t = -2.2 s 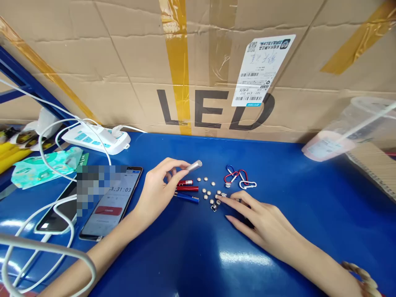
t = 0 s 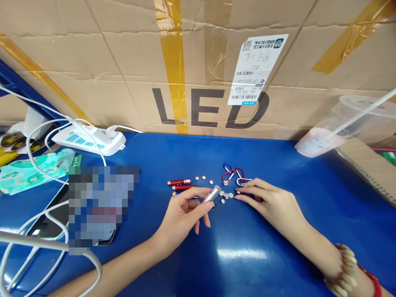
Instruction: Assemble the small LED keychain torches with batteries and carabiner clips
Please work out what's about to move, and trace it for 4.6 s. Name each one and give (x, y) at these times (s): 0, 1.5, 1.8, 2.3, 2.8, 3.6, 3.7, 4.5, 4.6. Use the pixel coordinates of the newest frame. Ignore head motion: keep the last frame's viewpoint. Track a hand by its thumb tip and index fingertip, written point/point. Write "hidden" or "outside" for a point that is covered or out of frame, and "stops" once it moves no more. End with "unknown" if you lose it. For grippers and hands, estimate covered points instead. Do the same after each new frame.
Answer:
silver torch body: (211, 196) (226, 217) (217, 204) (220, 207) (226, 218) (213, 210) (213, 208) (221, 219) (221, 219)
silver button battery: hidden hidden (231, 196) (230, 195) (235, 206) (222, 202) (222, 201) (223, 206) (224, 205)
left hand: (215, 202)/(216, 194) (227, 220)/(227, 220) (218, 205)/(217, 207) (222, 208)/(219, 210) (225, 217)/(225, 222) (215, 209)/(216, 213) (214, 206)/(216, 212) (223, 219)/(222, 223) (224, 220)/(222, 222)
right hand: (240, 194)/(238, 193) (235, 220)/(236, 217) (237, 198)/(231, 193) (241, 197)/(232, 196) (239, 210)/(237, 208) (231, 211)/(222, 203) (232, 209)/(222, 203) (233, 209)/(225, 207) (233, 208)/(226, 206)

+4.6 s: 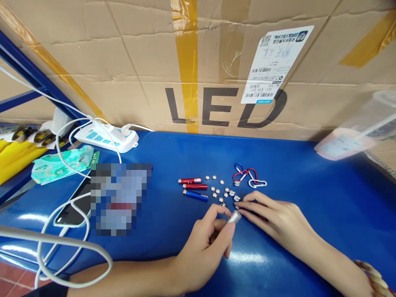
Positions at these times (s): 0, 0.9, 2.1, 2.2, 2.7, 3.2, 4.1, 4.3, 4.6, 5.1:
silver torch body: (233, 219) (213, 192) (226, 206) (225, 205) (224, 203) (228, 207) (234, 213) (234, 215) (233, 213) (223, 207)
silver button battery: (236, 205) (241, 202) (241, 202) (241, 202) (243, 205) (242, 206) (244, 206) (244, 212) hidden hidden
left hand: (237, 221)/(234, 223) (217, 191)/(217, 191) (229, 208)/(227, 207) (228, 207)/(226, 207) (226, 205)/(226, 204) (230, 208)/(230, 206) (234, 214)/(237, 214) (233, 215)/(238, 217) (233, 215)/(236, 215) (227, 209)/(227, 207)
right hand: (246, 209)/(238, 207) (249, 206)/(242, 203) (248, 205)/(242, 203) (249, 204)/(244, 201) (246, 207)/(246, 203) (251, 208)/(241, 207) (252, 208)/(244, 207) (250, 214)/(245, 213) (249, 213)/(240, 211) (250, 201)/(237, 196)

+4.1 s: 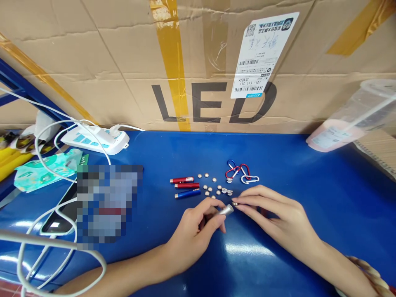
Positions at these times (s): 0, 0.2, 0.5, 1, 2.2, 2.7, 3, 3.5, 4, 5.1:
silver torch body: (225, 211) (225, 213) (224, 212) (214, 206) (228, 226) (226, 224) (227, 223) (227, 227) (225, 226) (210, 211)
black torch end cap: hidden hidden hidden (223, 191) (237, 226) (234, 224) (236, 223) (237, 227) (233, 226) (224, 209)
left hand: (224, 213)/(228, 212) (224, 214)/(229, 216) (223, 213)/(227, 214) (218, 208)/(218, 206) (229, 227)/(240, 232) (226, 226)/(239, 220) (227, 226)/(241, 218) (225, 225)/(239, 219) (223, 225)/(233, 232) (218, 212)/(228, 207)
right hand: (242, 206)/(234, 205) (239, 212)/(234, 211) (239, 211)/(230, 210) (241, 199)/(228, 193) (231, 222)/(238, 226) (228, 218)/(237, 228) (232, 220)/(241, 230) (231, 225)/(238, 232) (230, 223)/(238, 234) (240, 216)/(230, 212)

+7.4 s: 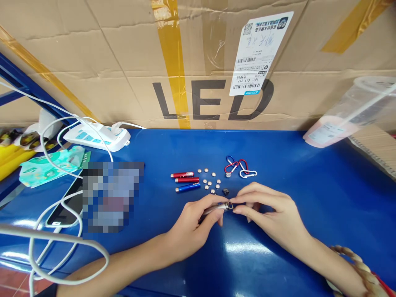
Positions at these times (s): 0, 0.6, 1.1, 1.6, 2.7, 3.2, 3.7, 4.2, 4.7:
silver torch body: (216, 208) (218, 216) (221, 221) (222, 224) (226, 224) (225, 224) (224, 215) (216, 206) (217, 209)
black torch end cap: (230, 205) (230, 213) (231, 221) (230, 223) (234, 225) (233, 225) (232, 215) (227, 205) (226, 208)
left hand: (222, 209)/(232, 206) (224, 216)/(229, 221) (222, 223)/(224, 232) (226, 224)/(225, 232) (229, 226)/(229, 230) (228, 225)/(231, 226) (226, 217)/(231, 213) (222, 208)/(228, 205) (223, 211)/(229, 209)
right hand: (234, 207)/(230, 204) (233, 210)/(234, 215) (226, 217)/(232, 221) (226, 220)/(234, 225) (233, 223)/(235, 235) (232, 223)/(235, 235) (234, 217)/(234, 223) (233, 211)/(230, 209) (232, 211)/(230, 210)

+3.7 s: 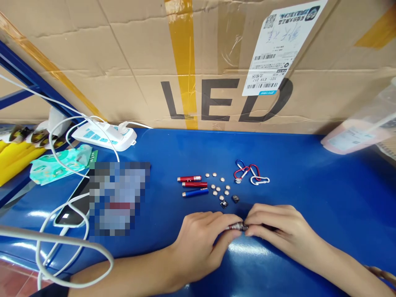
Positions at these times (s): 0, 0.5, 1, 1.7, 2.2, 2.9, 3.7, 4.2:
silver torch body: (236, 226) (227, 216) (227, 218) (231, 228) (235, 236) (241, 233) (232, 226) (232, 233)
black torch end cap: (244, 227) (239, 216) (239, 220) (242, 229) (244, 236) (246, 233) (243, 229) (240, 234)
left hand: (238, 229)/(243, 225) (233, 218)/(240, 216) (234, 222)/(241, 219) (237, 232)/(241, 228) (238, 237)/(240, 246) (241, 236)/(247, 231) (232, 227)/(237, 231) (236, 233)/(231, 243)
right hand: (246, 230)/(246, 236) (245, 223)/(242, 220) (246, 225)/(242, 223) (240, 227)/(247, 231) (241, 228)/(246, 242) (251, 229)/(249, 239) (249, 230)/(245, 236) (241, 234)/(246, 250)

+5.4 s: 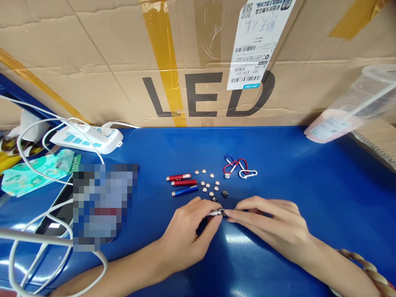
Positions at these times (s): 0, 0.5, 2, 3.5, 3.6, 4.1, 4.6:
silver torch body: (215, 213) (216, 217) (207, 211) (205, 206) (202, 206) (198, 203) (204, 206)
black torch end cap: (223, 213) (225, 218) (222, 205) (222, 205) (223, 208) (222, 226) (221, 226)
left hand: (219, 215)/(226, 217) (221, 220)/(227, 221) (219, 209)/(221, 211) (217, 205)/(221, 205) (215, 202)/(220, 203) (210, 197)/(215, 198) (217, 208)/(213, 207)
right hand: (241, 218)/(229, 215) (241, 219)/(231, 219) (238, 214)/(227, 210) (236, 213)/(223, 208) (234, 212)/(222, 206) (230, 218)/(219, 206) (227, 238)/(218, 226)

